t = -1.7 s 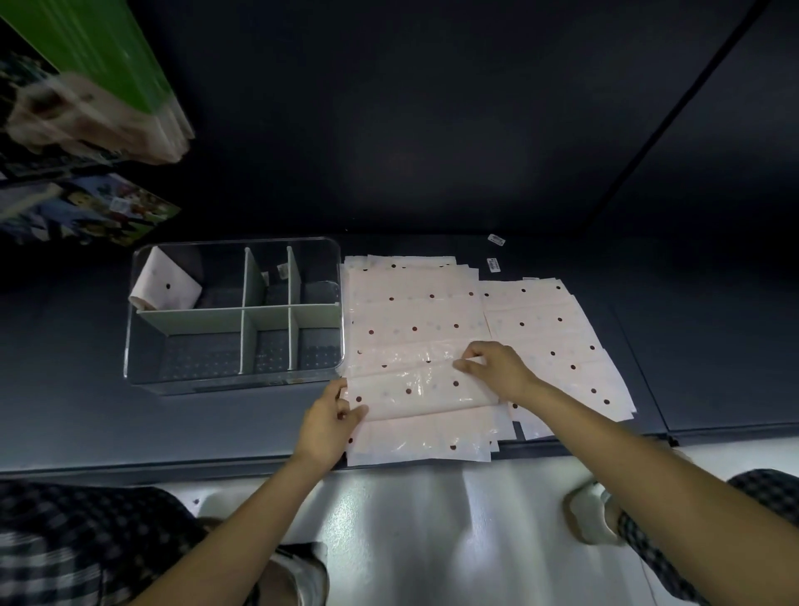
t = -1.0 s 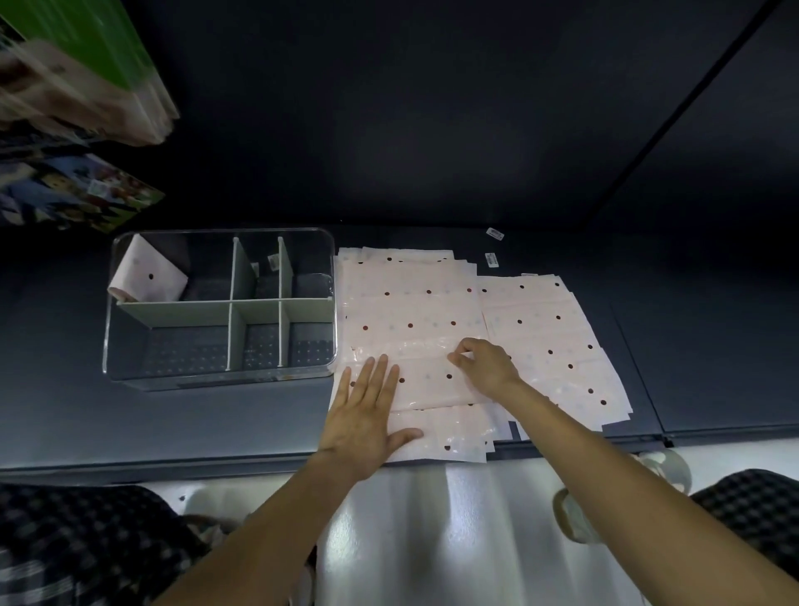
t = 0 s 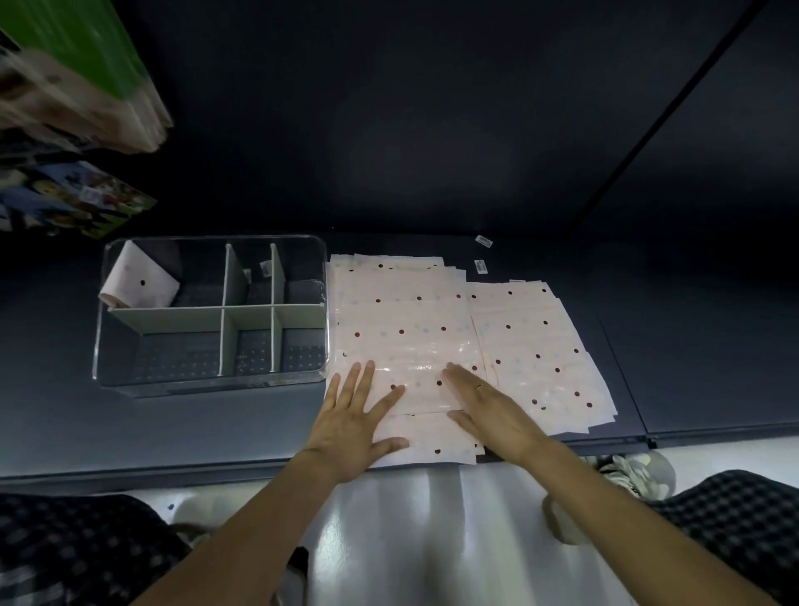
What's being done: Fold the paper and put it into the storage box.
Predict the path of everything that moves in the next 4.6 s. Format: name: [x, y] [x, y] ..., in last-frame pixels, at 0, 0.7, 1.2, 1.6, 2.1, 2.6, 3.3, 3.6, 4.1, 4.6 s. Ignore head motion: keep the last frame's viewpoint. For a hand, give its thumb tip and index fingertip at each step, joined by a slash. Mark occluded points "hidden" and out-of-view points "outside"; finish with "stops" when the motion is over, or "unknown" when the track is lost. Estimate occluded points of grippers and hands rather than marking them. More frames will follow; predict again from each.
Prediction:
pink polka-dot paper bag: [412, 389] [408, 395] [411, 396] [407, 390] [404, 388] [399, 394] [403, 393] [402, 389] [364, 353] [207, 268]
left hand: [408, 437]/[402, 379] [383, 490]/[402, 439] [389, 432]/[390, 429] [384, 416]/[378, 417] [407, 473]/[397, 405] [409, 483]/[408, 410] [400, 447]/[398, 407] [394, 427]/[394, 405] [348, 336]/[351, 350] [148, 313]/[151, 296]
right hand: [451, 405]/[444, 364] [420, 486]/[408, 459] [431, 418]/[439, 433] [418, 386]/[445, 406] [417, 384]/[441, 398] [398, 363]/[386, 360] [426, 437]/[423, 426] [430, 431]/[428, 426] [377, 339]/[370, 338] [222, 239]/[224, 250]

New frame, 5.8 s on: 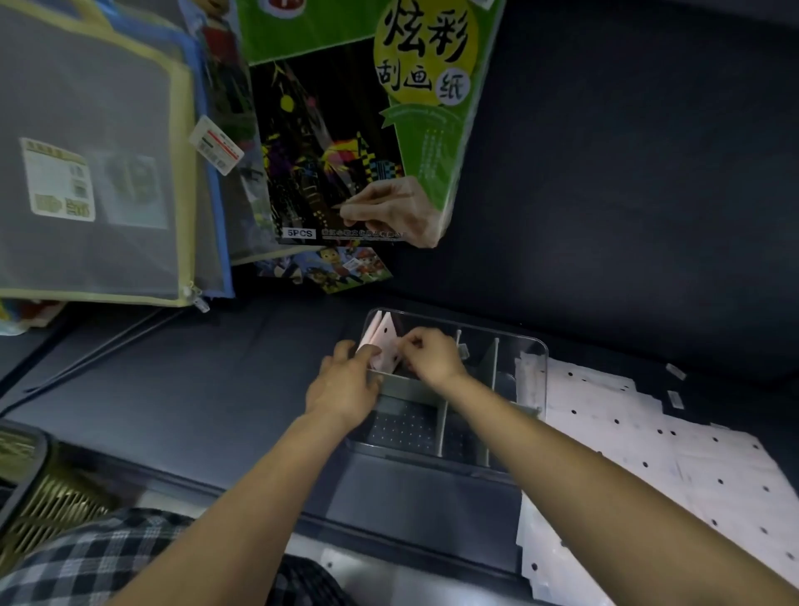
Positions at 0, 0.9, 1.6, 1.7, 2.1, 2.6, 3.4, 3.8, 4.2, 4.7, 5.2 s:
pink polka-dot paper bag: [387, 344] [411, 355] stops
pink polka-dot paper bag: hidden [610, 512] [621, 540] [630, 547] [676, 541] [603, 484] [617, 494] [619, 507] [618, 517] [618, 519] [612, 510]
left hand: [377, 373]/[376, 346] outside/[583, 552] outside [591, 595]/[598, 601] [623, 503]/[635, 492] [603, 590]/[598, 514] [612, 604]/[588, 519] [607, 604]/[595, 522] [614, 589]/[597, 513] outside/[569, 520] [595, 547]/[579, 497]
right hand: [398, 340]/[397, 350] outside/[638, 595] outside outside [708, 520]/[696, 519] [595, 425]/[591, 428] [710, 528]/[702, 510] [684, 514]/[728, 550] [682, 524]/[682, 506] outside/[665, 546] [675, 555]/[658, 532]

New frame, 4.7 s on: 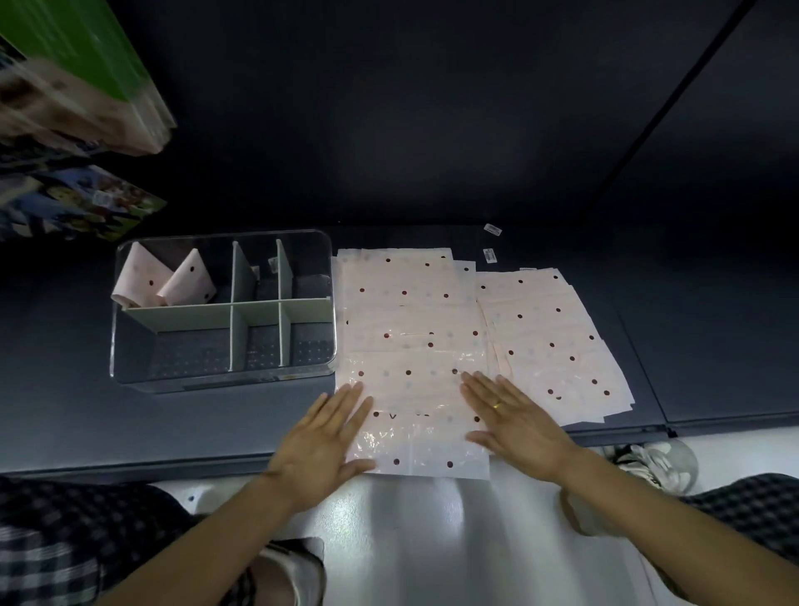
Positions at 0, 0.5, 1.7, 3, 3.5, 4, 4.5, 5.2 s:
pink polka-dot paper bag: [415, 375] [416, 368] [422, 373] [414, 389] [414, 392] [412, 383] [411, 384] [409, 390]
left hand: [378, 455]/[370, 389] [394, 405]/[386, 367] [433, 420]/[412, 357] [408, 463]/[417, 413] [402, 433]/[407, 429] [389, 405]/[382, 414] [430, 461]/[422, 400] [419, 438]/[400, 387]
right hand: [467, 432]/[465, 384] [473, 389]/[459, 374] [477, 336]/[492, 326] [437, 467]/[431, 448] [440, 416]/[436, 415] [432, 380]/[436, 388] [437, 355]/[442, 367] [422, 416]/[420, 406]

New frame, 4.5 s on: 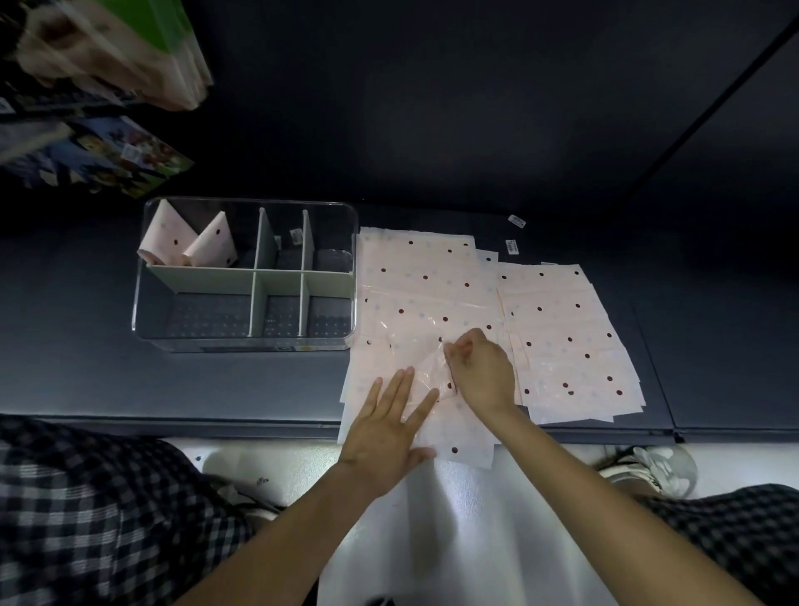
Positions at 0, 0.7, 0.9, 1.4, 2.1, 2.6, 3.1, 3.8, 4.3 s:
pink polka-dot paper bag: [212, 244] [212, 244] [212, 244] [212, 244] [200, 233] [175, 221] [171, 225] [180, 238] [180, 238]
pink polka-dot paper bag: [422, 367] [420, 373] [422, 370] [430, 359] [257, 222] [207, 222] [210, 246] [232, 237] [232, 237]
pink polka-dot paper bag: hidden hidden hidden hidden hidden hidden hidden [402, 370] [420, 370]
left hand: [438, 443]/[436, 383] [430, 420]/[414, 369] [409, 405]/[405, 385] [419, 350]/[408, 343] [204, 257]/[199, 237] [175, 252]/[182, 228] [153, 246]/[149, 242] [249, 270]/[247, 254] [363, 454]/[391, 403]
right hand: [453, 341]/[457, 352] [434, 399]/[432, 389] [442, 408]/[438, 396] [454, 357]/[448, 351] [262, 213]/[267, 217] [181, 225]/[204, 224] [160, 234]/[181, 245] [356, 329]/[353, 311] [457, 462]/[441, 410]

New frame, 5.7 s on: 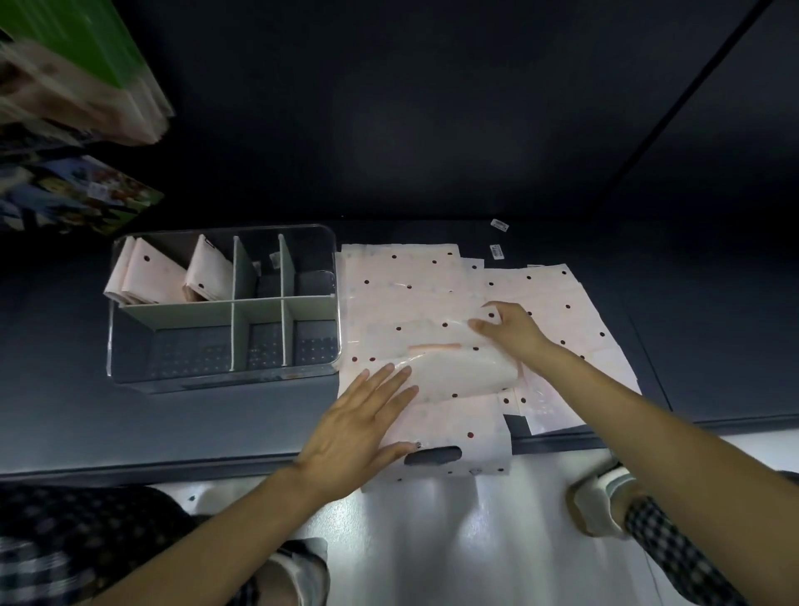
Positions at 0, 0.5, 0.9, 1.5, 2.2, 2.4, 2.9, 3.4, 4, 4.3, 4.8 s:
pink polka-dot paper bag: [434, 362] [427, 353] [427, 366] [426, 369] [430, 388] [431, 381] [427, 380] [434, 384] [438, 399] [439, 417] [423, 390]
left hand: [416, 445]/[412, 388] [424, 447]/[412, 380] [427, 452]/[417, 385] [404, 420]/[390, 392] [377, 401]/[366, 358] [408, 421]/[405, 373] [435, 444]/[422, 380] [435, 447]/[427, 382] [430, 467]/[422, 421] [391, 473]/[421, 430] [406, 423]/[405, 425]
right hand: [467, 319]/[468, 321] [458, 296]/[468, 296] [436, 440]/[429, 400] [476, 412]/[461, 381] [466, 367]/[468, 367] [461, 353]/[463, 364] [454, 347]/[454, 335] [478, 409]/[484, 362] [470, 450]/[471, 448] [473, 490]/[450, 430] [444, 397]/[473, 411]

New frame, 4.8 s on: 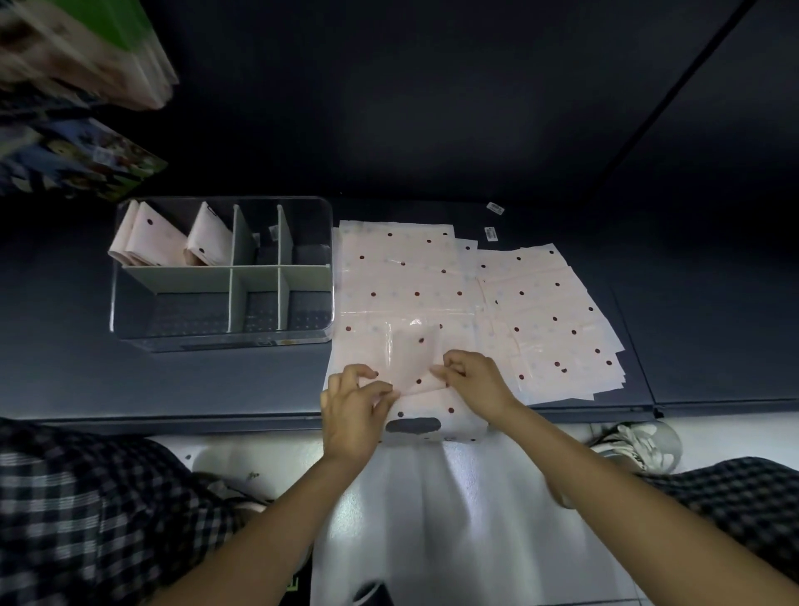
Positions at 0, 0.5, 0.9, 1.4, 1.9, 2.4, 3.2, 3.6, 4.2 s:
pink polka-dot paper bag: [208, 236] [208, 236] [208, 236] [208, 236] [208, 236] [208, 236] [208, 236] [202, 233] [159, 222]
pink polka-dot paper bag: [411, 359] [413, 354] [414, 354] [403, 357] [406, 358] [393, 304] [291, 254] [225, 202] [167, 218]
left hand: [393, 391]/[393, 392] [425, 402]/[420, 360] [400, 427]/[418, 365] [408, 426]/[404, 361] [404, 385]/[407, 349] [354, 256]/[358, 286] [277, 259]/[269, 257] [208, 255]/[199, 240] [153, 255]/[150, 248]
right hand: [431, 367]/[458, 380] [430, 350]/[450, 369] [431, 351]/[444, 371] [418, 389]/[408, 351] [433, 369]/[411, 349] [408, 253]/[406, 264] [297, 223]/[298, 227] [245, 189]/[246, 192] [146, 204]/[179, 240]

